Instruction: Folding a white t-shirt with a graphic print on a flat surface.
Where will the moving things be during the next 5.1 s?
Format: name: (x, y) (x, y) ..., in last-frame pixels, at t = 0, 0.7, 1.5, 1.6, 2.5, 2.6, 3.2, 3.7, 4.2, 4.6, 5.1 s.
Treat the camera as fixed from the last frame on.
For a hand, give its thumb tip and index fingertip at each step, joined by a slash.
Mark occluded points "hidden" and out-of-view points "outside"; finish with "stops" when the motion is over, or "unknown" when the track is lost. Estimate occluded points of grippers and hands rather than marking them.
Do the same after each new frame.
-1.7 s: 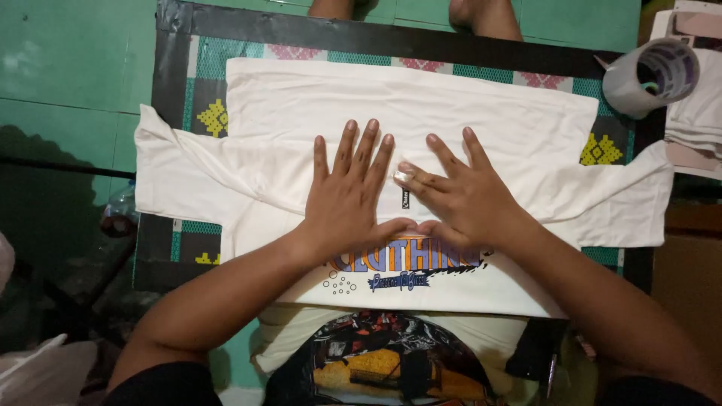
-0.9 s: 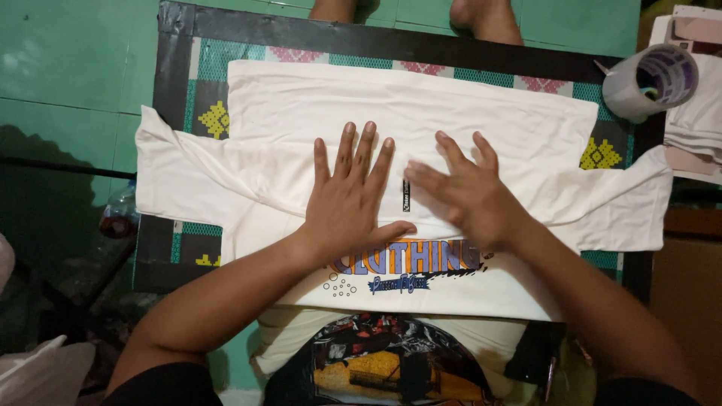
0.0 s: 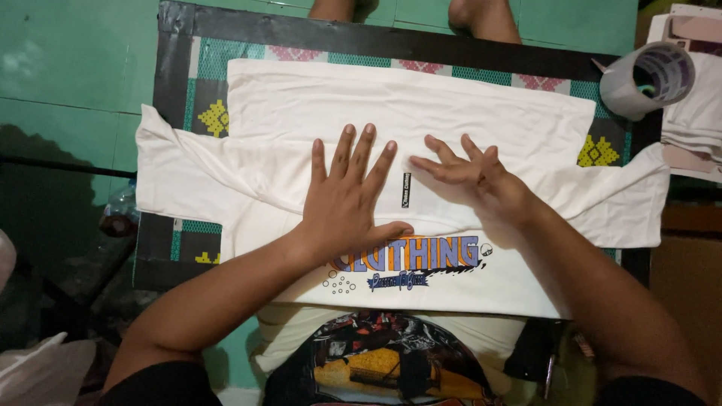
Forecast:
piece of clear tape: (420, 164) (403, 199) (415, 178) (422, 168) (409, 198) (415, 193) (402, 201) (408, 197) (430, 154) (405, 174) (419, 152)
right hand: (492, 162)/(423, 165) (418, 263)/(397, 202) (475, 156)/(412, 168) (488, 152)/(421, 164) (424, 233)/(403, 199) (440, 217)/(408, 193) (412, 273)/(396, 203) (436, 218)/(404, 199) (451, 189)/(429, 151) (413, 226)/(405, 174) (484, 129)/(420, 148)

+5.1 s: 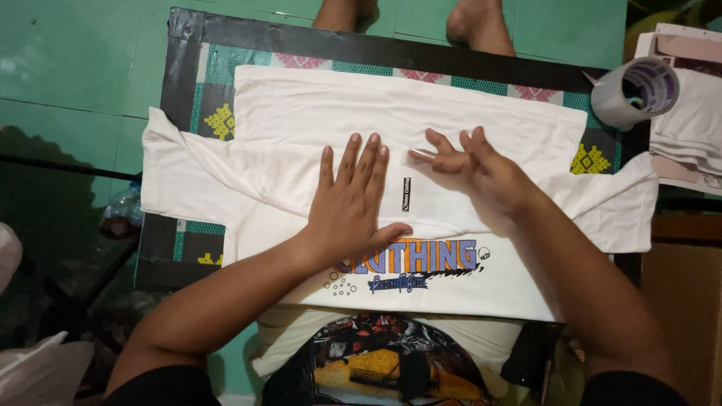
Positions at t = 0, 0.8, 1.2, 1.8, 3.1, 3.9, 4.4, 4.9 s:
piece of clear tape: (420, 157) (408, 203) (416, 181) (412, 179) (426, 154) (411, 204) (416, 179) (406, 177)
left hand: (415, 228)/(384, 149) (416, 237)/(395, 151) (418, 236)/(395, 152) (419, 236)/(386, 149) (419, 234)/(384, 150) (417, 232)/(399, 154) (419, 232)/(399, 153) (419, 233)/(388, 150)
right hand: (482, 135)/(420, 153) (416, 266)/(398, 204) (463, 162)/(408, 176) (425, 235)/(406, 179) (492, 153)/(430, 143) (430, 250)/(402, 206) (483, 139)/(421, 176) (419, 237)/(397, 177)

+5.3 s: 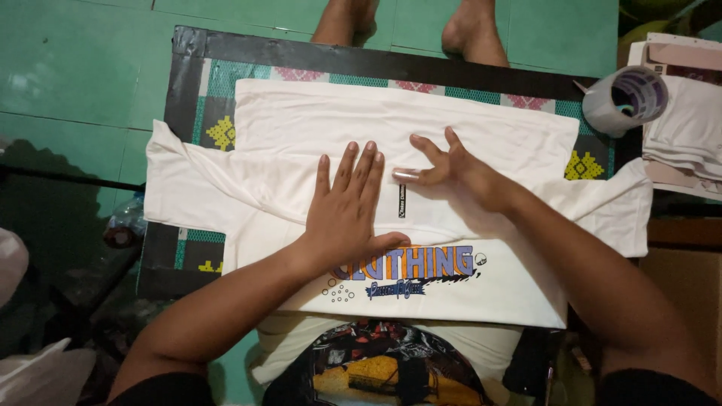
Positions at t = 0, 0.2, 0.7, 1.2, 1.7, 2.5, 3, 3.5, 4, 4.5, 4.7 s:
piece of clear tape: (405, 175) (407, 164) (415, 145) (399, 213) (401, 211) (404, 198) (407, 185) (410, 175) (401, 186) (405, 179) (405, 176)
right hand: (440, 191)/(404, 173) (464, 120)/(406, 152) (491, 114)/(413, 144) (423, 275)/(392, 211) (425, 269)/(390, 214) (455, 160)/(404, 188) (458, 128)/(399, 182) (441, 226)/(404, 180) (430, 230)/(395, 187) (454, 165)/(406, 180) (457, 150)/(409, 174)

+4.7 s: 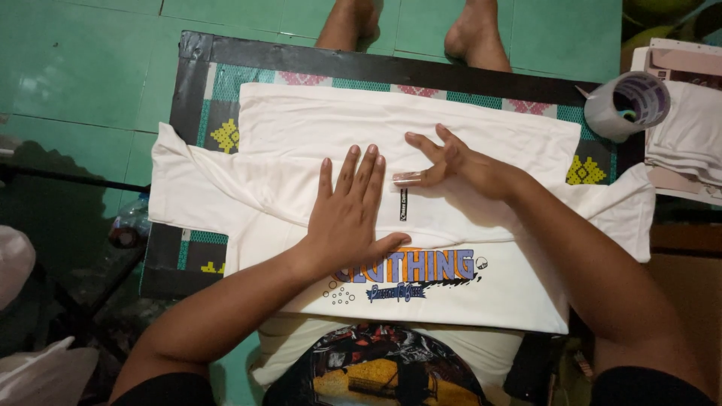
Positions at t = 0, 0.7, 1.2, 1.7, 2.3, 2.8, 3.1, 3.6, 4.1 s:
piece of clear tape: (406, 179) (413, 159) (407, 193) (403, 208) (407, 194) (410, 176) (414, 161) (439, 158) (437, 158)
left hand: (414, 237)/(381, 161) (414, 236)/(381, 162) (414, 239)/(389, 163) (414, 241)/(387, 162) (415, 243)/(386, 162) (417, 244)/(385, 162) (415, 243)/(383, 161) (405, 266)/(407, 198) (405, 227)/(408, 185)
right hand: (458, 154)/(411, 177) (473, 100)/(405, 161) (439, 250)/(400, 201) (429, 261)/(395, 208) (455, 149)/(398, 192) (467, 125)/(409, 178) (479, 115)/(412, 160) (431, 212)/(430, 157) (434, 209)/(430, 160)

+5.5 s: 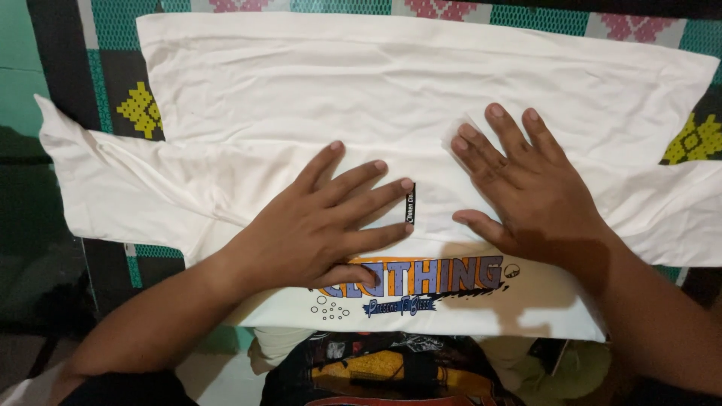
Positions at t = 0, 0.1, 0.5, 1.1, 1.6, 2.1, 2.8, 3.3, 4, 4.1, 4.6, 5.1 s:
piece of clear tape: (461, 136) (460, 136) (462, 137) (462, 136) (462, 136) (461, 136) (470, 135) (399, 99) (166, 113) (155, 114) (122, 39) (390, 28)
left hand: (380, 291)/(410, 226) (381, 277)/(415, 204) (390, 253)/(410, 168) (383, 294)/(423, 225) (391, 260)/(410, 172) (382, 294)/(407, 237) (263, 233)/(220, 209) (240, 220)/(183, 150) (251, 216)/(188, 148) (250, 216)/(185, 147) (252, 214)/(185, 144) (256, 224)/(202, 161)
right hand: (454, 215)/(456, 145) (454, 216)/(456, 144) (455, 215)/(455, 145) (454, 214)/(454, 145) (454, 216)/(455, 144) (452, 217)/(454, 142) (456, 219)/(470, 137) (415, 199)/(385, 102) (206, 172)/(163, 114) (165, 146)/(164, 114) outside/(197, 73) (456, 138)/(397, 31)

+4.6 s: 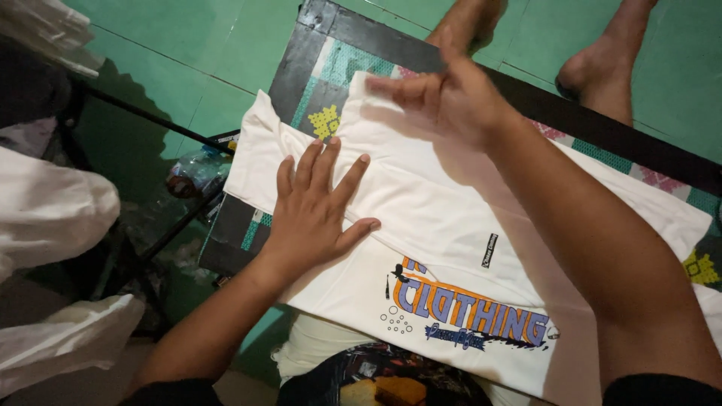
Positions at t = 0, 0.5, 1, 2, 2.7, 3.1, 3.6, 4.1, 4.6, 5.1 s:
piece of clear tape: (378, 87) (559, 133) (665, 259) (653, 238) outside (623, 222) (645, 221) (708, 204) outside (676, 253)
left hand: (379, 221)/(364, 157) (383, 229)/(375, 171) (530, 278)/(560, 234) (574, 306)/(614, 262) (571, 306)/(612, 262) (568, 303)/(608, 261) (565, 300)/(577, 238) (566, 297)/(587, 234) (561, 294)/(584, 235) (402, 201)/(414, 184)
right hand: (449, 35)/(413, 118) (592, 198)/(551, 136) (609, 299)/(691, 250) (607, 292)/(639, 231) outside (597, 278)/(603, 221) (711, 259)/(629, 221) outside/(709, 216) (687, 285)/outside (623, 300)/(684, 250)

